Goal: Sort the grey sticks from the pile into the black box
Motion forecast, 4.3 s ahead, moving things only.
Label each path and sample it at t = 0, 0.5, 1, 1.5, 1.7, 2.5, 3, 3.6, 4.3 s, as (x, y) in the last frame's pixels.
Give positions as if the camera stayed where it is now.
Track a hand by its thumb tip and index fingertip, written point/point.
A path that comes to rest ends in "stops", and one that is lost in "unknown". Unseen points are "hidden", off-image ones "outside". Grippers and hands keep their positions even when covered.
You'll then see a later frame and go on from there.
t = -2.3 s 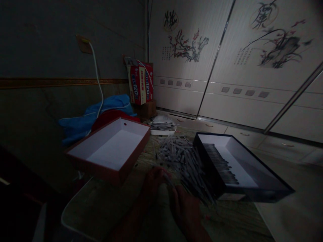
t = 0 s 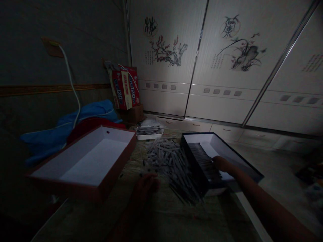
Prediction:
grey pen-like stick: hidden hidden hidden hidden hidden hidden (157, 183) (148, 177) (146, 175)
thin pen refill: hidden hidden hidden hidden hidden hidden hidden (172, 169) (165, 187)
left hand: (154, 178)/(156, 176) (155, 178)/(156, 177) (155, 178)/(157, 177) (154, 181)/(156, 179) (154, 182)/(155, 182) (159, 185)/(161, 182) (161, 186)/(164, 187) (152, 178)/(153, 180) (145, 175)/(145, 176)

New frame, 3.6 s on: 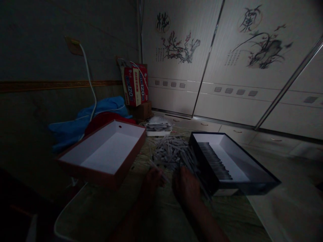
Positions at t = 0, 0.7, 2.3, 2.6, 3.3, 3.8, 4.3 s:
grey pen-like stick: (158, 170) (155, 168) (157, 168) (164, 173) stops
thin pen refill: (180, 165) (174, 181) hidden hidden hidden hidden hidden
left hand: (162, 172)/(162, 174) (155, 168)/(155, 169) (152, 170)/(151, 167) (161, 173)/(162, 171) (166, 174)/(166, 174) stops
right hand: (179, 175)/(179, 175) (186, 193)/(183, 192) (164, 177)/(162, 176) (181, 179)/(179, 179) (178, 182)/(178, 181) (180, 181)/(178, 188) (179, 182)/(177, 186)

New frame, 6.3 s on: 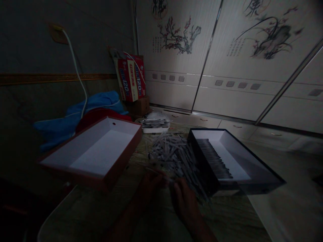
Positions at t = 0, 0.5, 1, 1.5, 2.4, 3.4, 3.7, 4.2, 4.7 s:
grey pen-like stick: (161, 175) (160, 175) (162, 176) (162, 176) (180, 172) (168, 180) (168, 180) (167, 182) (164, 182)
left hand: (164, 176)/(164, 176) (163, 176)/(164, 176) (164, 177)/(165, 177) (164, 177)/(165, 177) (162, 158)/(162, 157) (154, 165)/(154, 165) (158, 168)/(157, 167) (159, 170)/(158, 170) (159, 173)/(161, 177)
right hand: (177, 186)/(173, 189) (176, 186)/(174, 190) (178, 187)/(174, 194) (177, 187)/(175, 193) (185, 182)/(181, 179) (177, 192)/(174, 193) (177, 191)/(174, 192) (174, 191)/(173, 194) (173, 194)/(173, 194)

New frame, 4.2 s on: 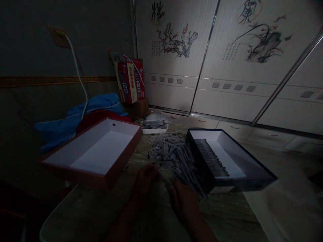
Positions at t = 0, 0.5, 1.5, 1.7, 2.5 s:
left hand: (158, 168)/(157, 169) (158, 171)/(160, 175) (158, 170)/(161, 175) (158, 169)/(161, 172) (158, 167)/(160, 168)
right hand: (172, 188)/(172, 192) (171, 191)/(171, 192) (171, 185)/(166, 196) (171, 184)/(168, 193) unknown

